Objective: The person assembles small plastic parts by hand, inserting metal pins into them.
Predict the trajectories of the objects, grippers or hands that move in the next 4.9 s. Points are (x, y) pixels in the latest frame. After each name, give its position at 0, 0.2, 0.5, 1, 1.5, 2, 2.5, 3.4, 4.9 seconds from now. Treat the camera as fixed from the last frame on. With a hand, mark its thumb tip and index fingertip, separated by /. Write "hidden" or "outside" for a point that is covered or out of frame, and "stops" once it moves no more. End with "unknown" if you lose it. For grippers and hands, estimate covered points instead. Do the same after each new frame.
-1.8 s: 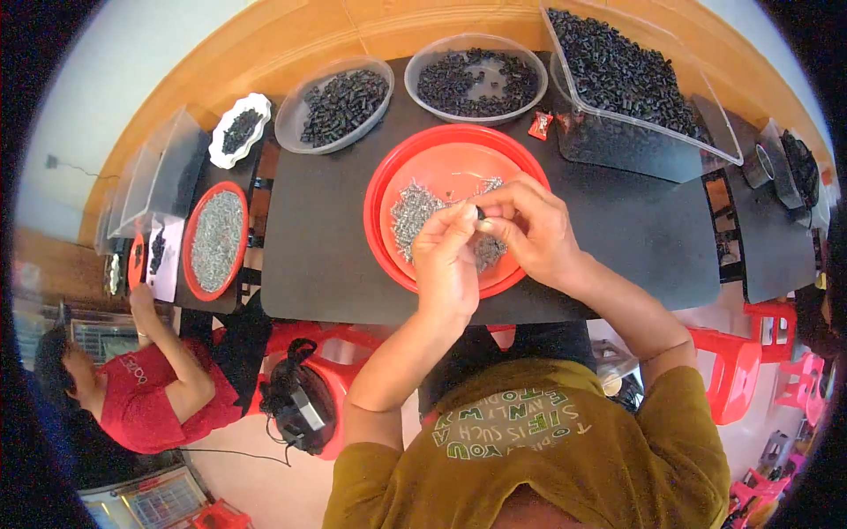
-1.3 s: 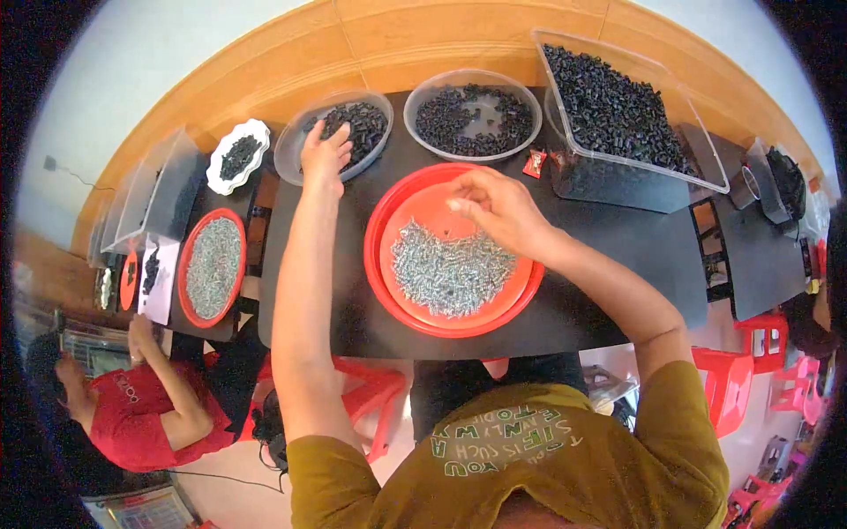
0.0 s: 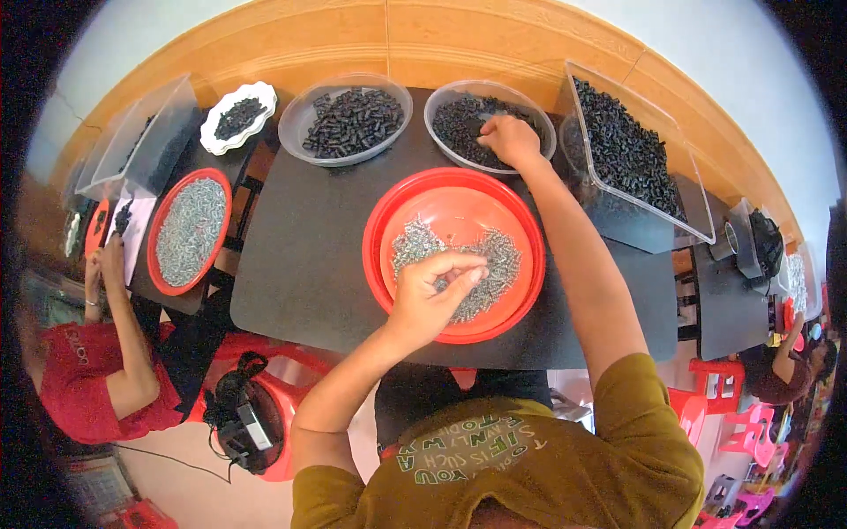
small black plastic part: hidden hidden hidden hidden (522, 324) (537, 305) hidden hidden hidden
small black plastic part: hidden hidden hidden hidden hidden hidden (452, 139) (470, 244) (481, 246)
left hand: (476, 275)/(482, 266) (476, 280)/(482, 268) (470, 278)/(476, 267) (457, 123)/(455, 115) (466, 118)/(466, 115) (464, 117)/(457, 111) (443, 137)/(442, 129) (453, 248)/(459, 231) (469, 250)/(478, 240)
right hand: (488, 135)/(490, 133) (489, 137)/(490, 135) (487, 126)/(489, 124) (537, 290)/(535, 280) (526, 333)/(525, 321) (532, 315)/(531, 302) (475, 217)/(474, 210) (492, 249)/(487, 241) (519, 253)/(512, 241)

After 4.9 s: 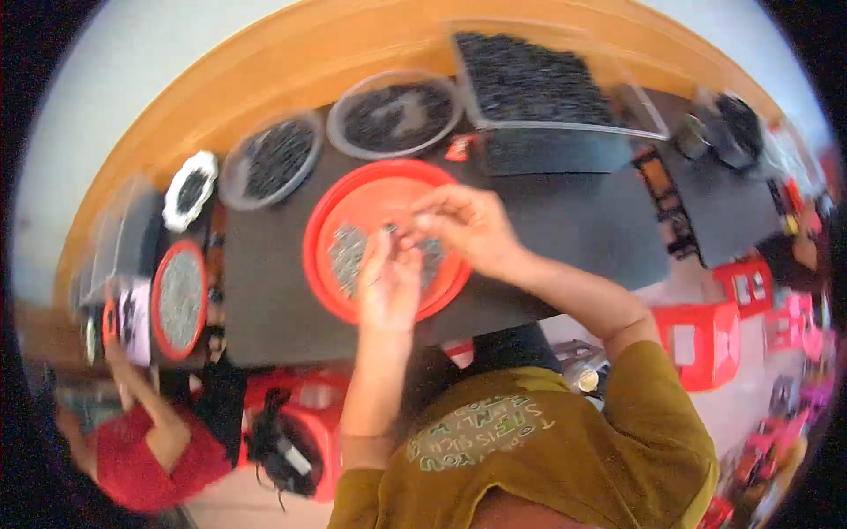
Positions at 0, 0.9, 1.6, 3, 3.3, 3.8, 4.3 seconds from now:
small black plastic part: (390, 229) hidden (411, 233) (322, 192) hidden hidden hidden
left hand: (378, 236)/(387, 224) (393, 239)/(401, 220) (396, 239)/(401, 225) (313, 195)/(312, 188) (259, 155)/(257, 161) (365, 252)/(365, 242) (371, 256)/(372, 246)
right hand: (422, 222)/(413, 214) (418, 247)/(416, 234) (429, 243)/(428, 228) (395, 241)/(383, 212) (391, 192)/(387, 185) (410, 109)/(410, 106) (389, 100)/(387, 96)

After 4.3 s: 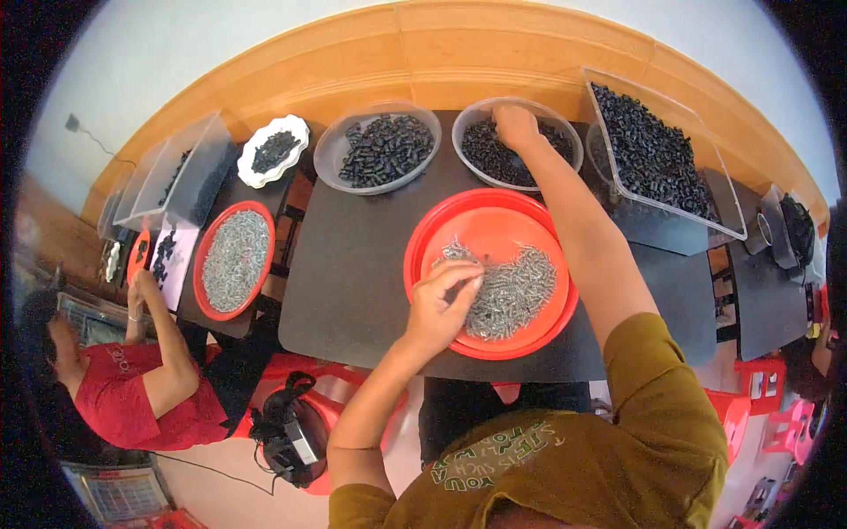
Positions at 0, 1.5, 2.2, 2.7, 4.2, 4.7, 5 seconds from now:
small black plastic part: hidden (451, 262) (496, 257) (502, 255) (462, 260) (471, 254) (479, 250)
small black plastic cap: hidden hidden hidden hidden hidden (500, 133) (513, 225)
left hand: (476, 283)/(479, 273) (441, 262)/(447, 251) (486, 257)/(485, 252) (491, 255)/(496, 250) (456, 269)/(456, 252) (461, 259)/(465, 247) (466, 254)/(473, 245)
right hand: (502, 124)/(499, 119) (491, 254)/(489, 248) (513, 267)/(510, 267) (511, 267)/(515, 262) (507, 129)/(507, 126) (506, 129)/(507, 136) (522, 220)/(511, 219)

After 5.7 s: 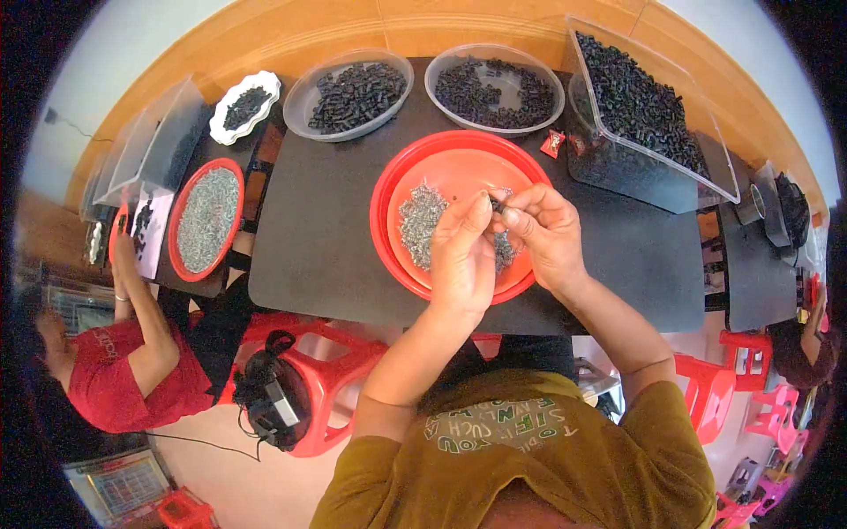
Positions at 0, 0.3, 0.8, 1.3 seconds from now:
small black plastic part: (494, 202) (500, 208) (496, 214) (434, 188)
small black plastic cap: (502, 208) (505, 214) (500, 220) (438, 194)
left hand: (481, 205)/(488, 196) (489, 213)/(487, 201) (484, 218)/(482, 207) (417, 185)/(416, 182)
right hand: (511, 214)/(509, 207) (513, 220)/(513, 216) (503, 217)/(507, 191) (451, 217)/(442, 179)

